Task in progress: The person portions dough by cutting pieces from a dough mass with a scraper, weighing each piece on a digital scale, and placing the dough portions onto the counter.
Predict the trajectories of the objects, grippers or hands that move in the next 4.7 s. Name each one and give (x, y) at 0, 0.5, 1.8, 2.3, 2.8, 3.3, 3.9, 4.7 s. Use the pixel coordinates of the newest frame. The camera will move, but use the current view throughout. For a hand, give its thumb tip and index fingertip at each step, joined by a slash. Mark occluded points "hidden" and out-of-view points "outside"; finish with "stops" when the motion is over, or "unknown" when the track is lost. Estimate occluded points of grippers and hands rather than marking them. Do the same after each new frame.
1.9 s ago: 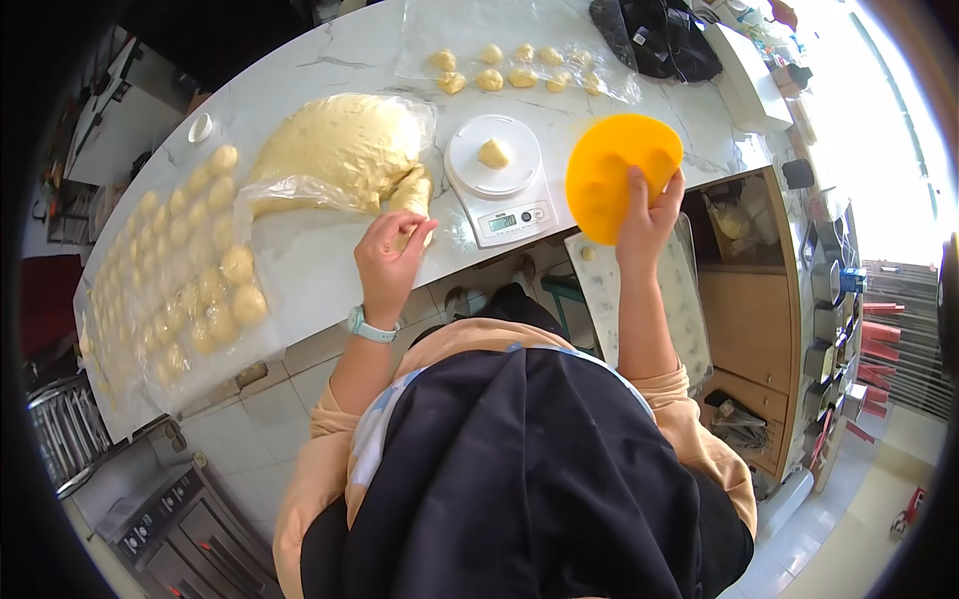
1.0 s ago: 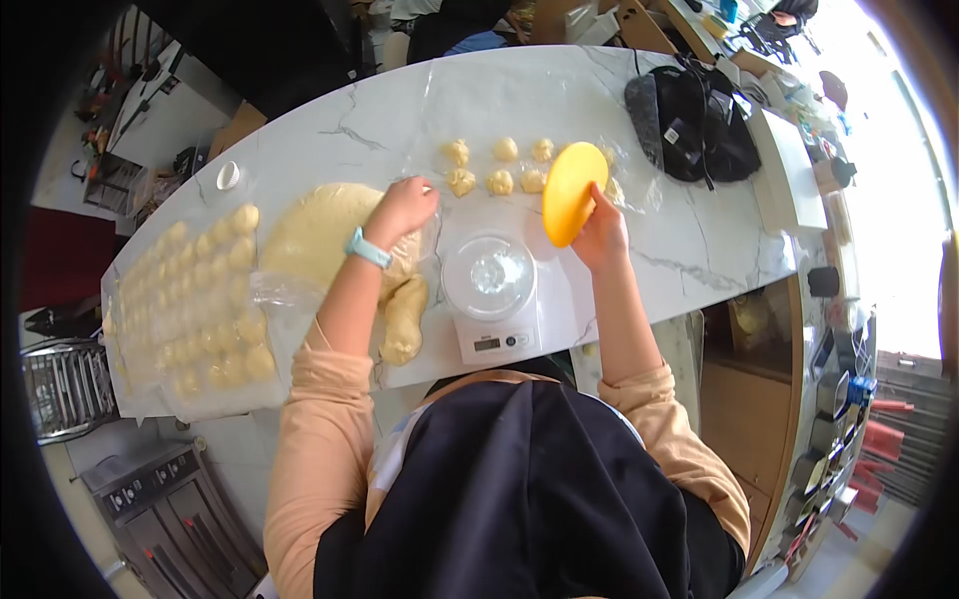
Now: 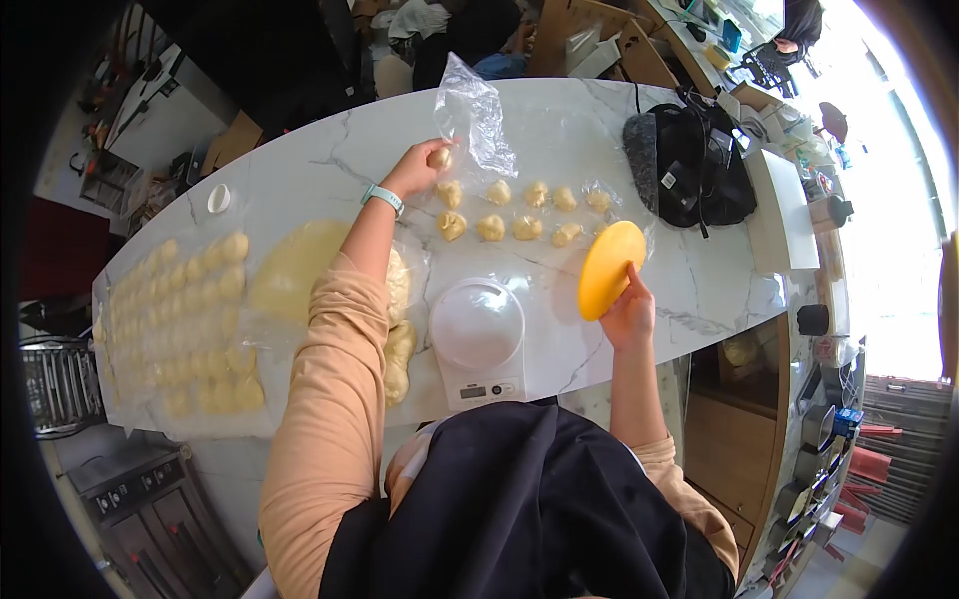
yellow plastic dough scraper: (611, 268) (545, 281) (511, 359) (337, 402) (553, 376) (605, 418) (327, 383) (535, 405)
clear plastic sheet: (502, 157) (524, 188) stops
left hand: (440, 172)/(458, 149) (356, 350)/(342, 342) (410, 403)/(375, 385) (381, 409)/(367, 406) (415, 387)/(420, 382) (383, 390)/(373, 375) (370, 410)/(364, 403) (443, 367)/(454, 347)
right hand: (634, 265)/(614, 250) (551, 287)/(556, 254) (508, 369)/(532, 342) (364, 413)/(349, 397) (541, 389)/(578, 377) (594, 425)/(625, 418) (365, 422)/(354, 398) (522, 418)/(549, 410)

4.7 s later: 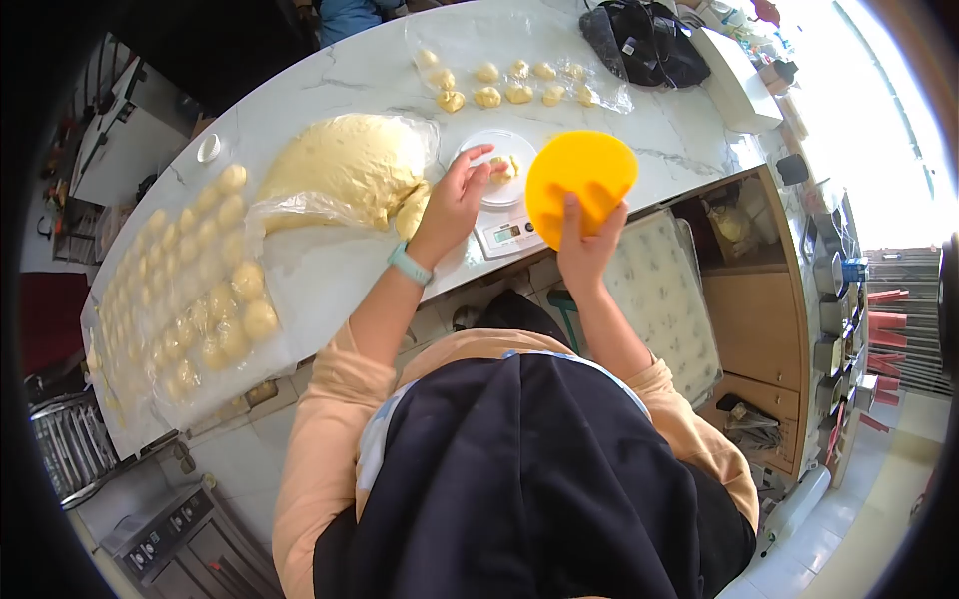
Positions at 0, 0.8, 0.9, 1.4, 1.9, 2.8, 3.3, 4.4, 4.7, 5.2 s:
yellow plastic dough scraper: (580, 186) (619, 152) (609, 141) (588, 128) (591, 127) (382, 224) (415, 216) (636, 91) (437, 191) (463, 187)
small dough piece: (505, 169) (505, 169) (505, 169) (478, 100) (457, 51) stops
small dough piece: hidden hidden hidden hidden hidden (414, 261) (441, 275) (506, 151) stops
thick strip of dough: (412, 211) (412, 211) (412, 211) (412, 211) (412, 211) (412, 211) (412, 211) (415, 222) (414, 245) (414, 235)
left hand: (483, 168)/(487, 156) (433, 224)/(431, 216) (452, 205)/(449, 195) (421, 78)/(432, 72) (464, 53)/(470, 51) (428, 265)/(399, 256) (451, 256)/(441, 252) (436, 256)/(421, 259) (434, 263)/(425, 260) (475, 216)/(462, 195)
right hand: (572, 200)/(594, 191) (634, 147)/(630, 143) (622, 135)/(618, 132) (603, 124)/(597, 122) (604, 126)/(600, 121) (406, 227)/(384, 206) (443, 229)/(436, 203) (638, 94)/(656, 84) (468, 196)/(453, 170) (484, 206)/(481, 183)

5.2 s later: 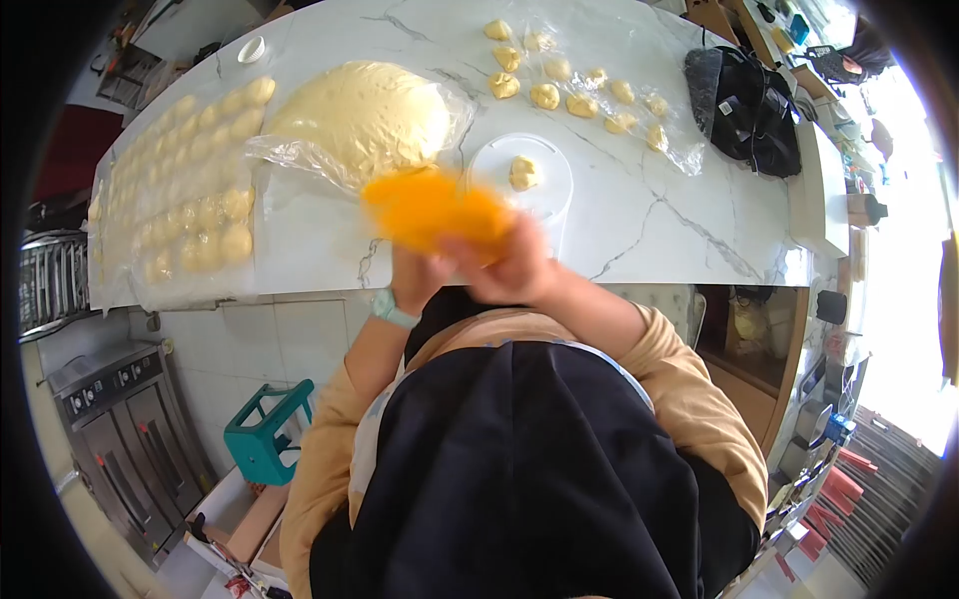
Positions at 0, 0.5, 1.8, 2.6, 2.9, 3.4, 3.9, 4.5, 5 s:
yellow plastic dough scraper: (437, 214) (615, 147) (651, 154) (719, 191) (741, 232) (746, 245) (467, 177) (478, 156) (688, 194)
small dough piece: (524, 172) (461, 219) (484, 171) (506, 159) (469, 19) (506, 11) stops
small dough piece: hidden hidden hidden hidden hidden hidden hidden (423, 231) (509, 174)
thick strip of dough: (403, 217) (409, 203) (409, 203) (409, 203) (409, 203) (409, 203) (409, 203) (409, 203) (416, 201)
left hand: (464, 231)/(458, 204) (466, 237)/(470, 205) (429, 256)/(418, 245) (517, 159)/(523, 140) outside/(476, 10) outside (399, 220)/(371, 207) (411, 223)/(410, 208) (445, 220)/(410, 189)
right hand: (456, 241)/(457, 219) (605, 173)/(642, 144) (648, 167)/(680, 153) (722, 201)/(741, 196) (744, 240)/(757, 236) (750, 251)/(762, 250) (481, 197)/(486, 160) (479, 181)/(497, 154) (689, 197)/(710, 196)

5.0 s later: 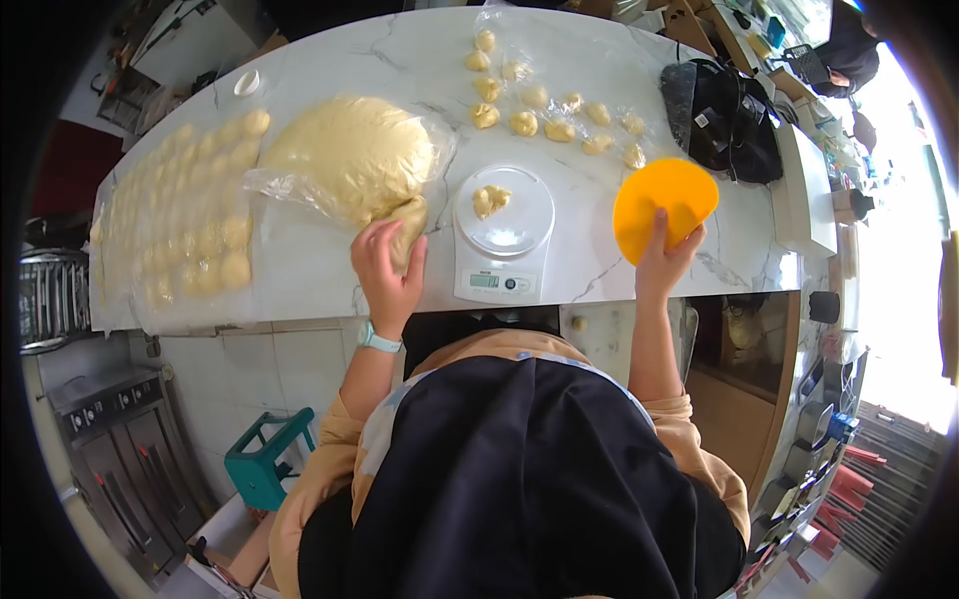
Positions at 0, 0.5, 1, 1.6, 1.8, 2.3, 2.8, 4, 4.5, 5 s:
yellow plastic dough scraper: (664, 208) (641, 214) stops
left hand: (431, 247)/(397, 219) (417, 251)/(386, 232) (429, 254)/(392, 225) (419, 256)/(391, 235) (419, 254)/(393, 232) (412, 253)/(390, 236) (402, 259)/(380, 233) (398, 255)/(386, 244) (400, 261)/(389, 247) (498, 214)/(509, 172)
right hand: (664, 211)/(686, 209) (644, 217)/(661, 211) (643, 217)/(660, 214) (641, 220)/(659, 216) (641, 218)/(657, 216) stops

